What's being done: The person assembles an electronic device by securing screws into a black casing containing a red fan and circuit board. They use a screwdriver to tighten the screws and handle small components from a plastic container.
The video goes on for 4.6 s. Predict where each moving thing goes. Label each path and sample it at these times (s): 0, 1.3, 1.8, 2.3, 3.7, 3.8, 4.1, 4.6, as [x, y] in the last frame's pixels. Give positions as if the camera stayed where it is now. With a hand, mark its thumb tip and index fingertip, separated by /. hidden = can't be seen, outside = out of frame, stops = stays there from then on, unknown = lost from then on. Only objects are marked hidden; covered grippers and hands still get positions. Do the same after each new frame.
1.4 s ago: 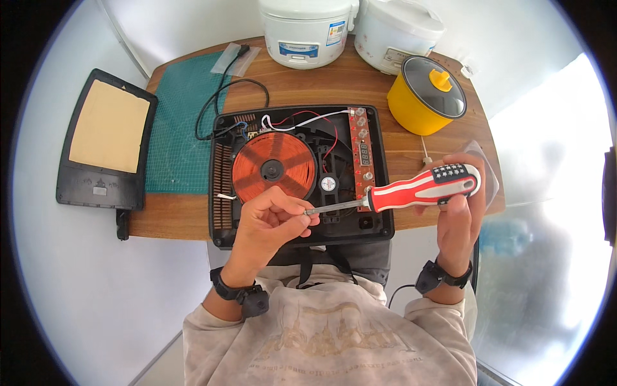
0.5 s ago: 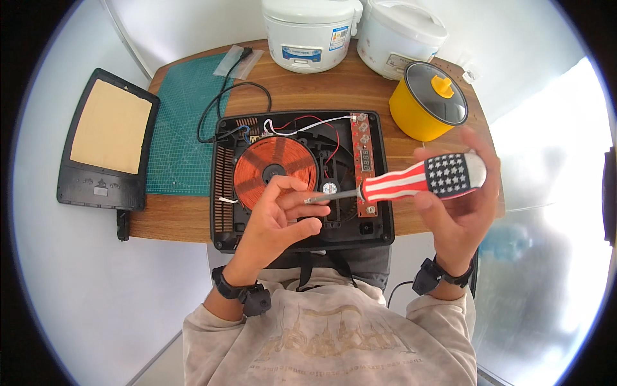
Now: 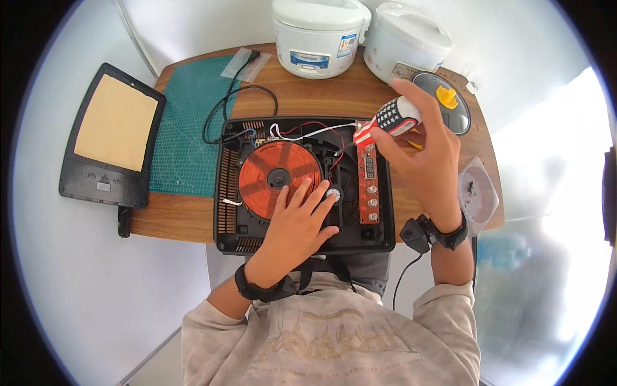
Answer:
flag-patterned screwdriver: [381, 126] [367, 126] [362, 128] [356, 133] [343, 132] [343, 132] [357, 130] [424, 148]
left hand: [333, 229]/[335, 197] [332, 237]/[335, 198] [333, 237]/[335, 198] [333, 236]/[335, 198] [333, 236]/[335, 198] [333, 235]/[335, 198] [333, 235]/[335, 197] [324, 216]/[329, 188]
right hand: [379, 131]/[395, 84] [361, 131]/[373, 85] [359, 133]/[368, 88] [353, 138]/[356, 91] [345, 137]/[342, 100] [344, 138]/[341, 98] [358, 136]/[365, 93] [432, 150]/[457, 112]

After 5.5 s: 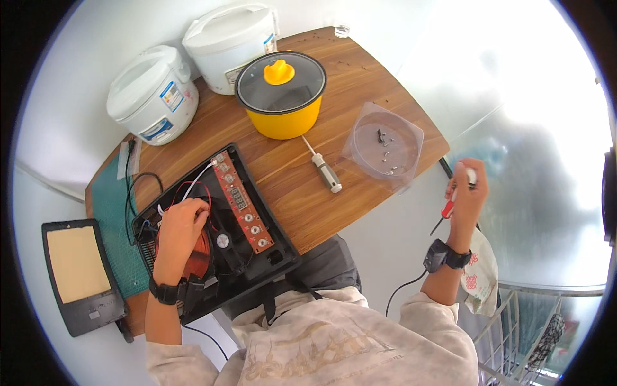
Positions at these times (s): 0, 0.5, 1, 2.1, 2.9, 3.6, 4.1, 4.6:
flag-patterned screwdriver: [452, 201] [417, 201] [414, 208] [427, 159] [308, 245] [230, 277] [234, 274] [223, 272]
clear plastic container: [385, 146] [384, 145] [378, 151] [374, 156] [348, 153] stops
small silver screw: hidden hidden hidden hidden [281, 245] [232, 271] [235, 273] [228, 269]
left hand: [205, 213]/[204, 209] [198, 214]/[194, 212] [196, 214]/[194, 211] [353, 170]/[354, 161] [277, 254]/[280, 238] [226, 271]/[230, 269] [229, 274]/[236, 270] [225, 272]/[230, 267]
right hand: [458, 162]/[459, 166] [405, 169]/[412, 160] [404, 176]/[411, 163] [381, 150]/[383, 147] [290, 254]/[279, 238] [254, 260]/[281, 232] [265, 248]/[278, 227] [220, 274]/[239, 206]

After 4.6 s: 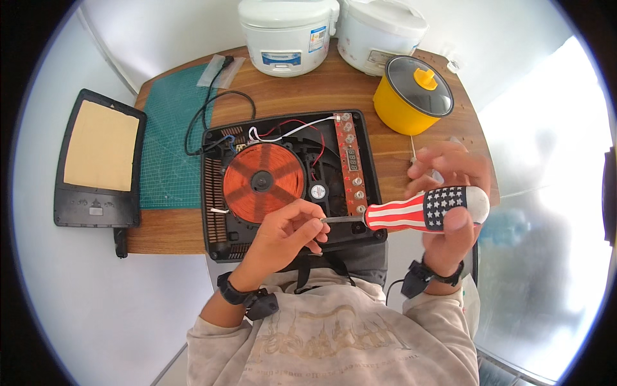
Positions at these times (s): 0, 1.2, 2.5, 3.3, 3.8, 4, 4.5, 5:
flag-patterned screwdriver: [410, 212] [396, 135] [341, 129] [319, 126] [314, 125] [320, 127] [315, 127] [325, 132]
small silver screw: [322, 221] [319, 157] hidden hidden hidden hidden hidden hidden
left hand: [319, 222]/[323, 220] [317, 189]/[304, 160] [317, 193]/[308, 156] stops
right hand: [444, 208]/[446, 166] [404, 135]/[433, 85] [334, 131]/[347, 89] [324, 124]/[316, 83] [313, 117]/[315, 90] [303, 123]/[329, 98] [309, 128]/[304, 98] [316, 109]/[350, 106]

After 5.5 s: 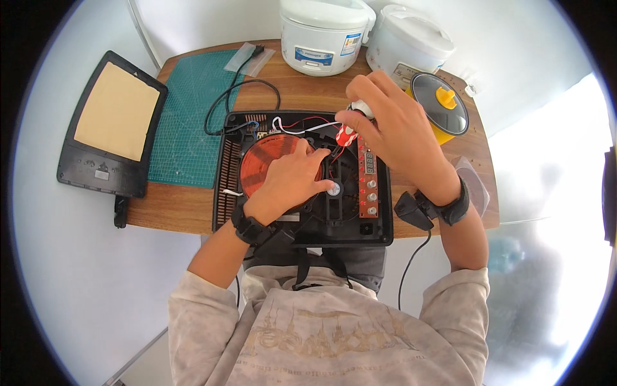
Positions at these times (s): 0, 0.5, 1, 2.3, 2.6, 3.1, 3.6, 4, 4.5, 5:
flag-patterned screwdriver: [350, 129] [347, 134] [351, 132] [355, 131] [349, 132] [365, 128] [357, 131] [348, 130] [357, 134] [349, 129]
right hand: [344, 117]/[352, 93] [349, 109]/[376, 110] [353, 140]/[359, 113] [350, 110]/[374, 100] [358, 128]/[359, 111] [366, 106]/[384, 99] [372, 131]/[372, 108] [340, 112]/[362, 99] [361, 120]/[387, 113] [363, 123]/[361, 90]

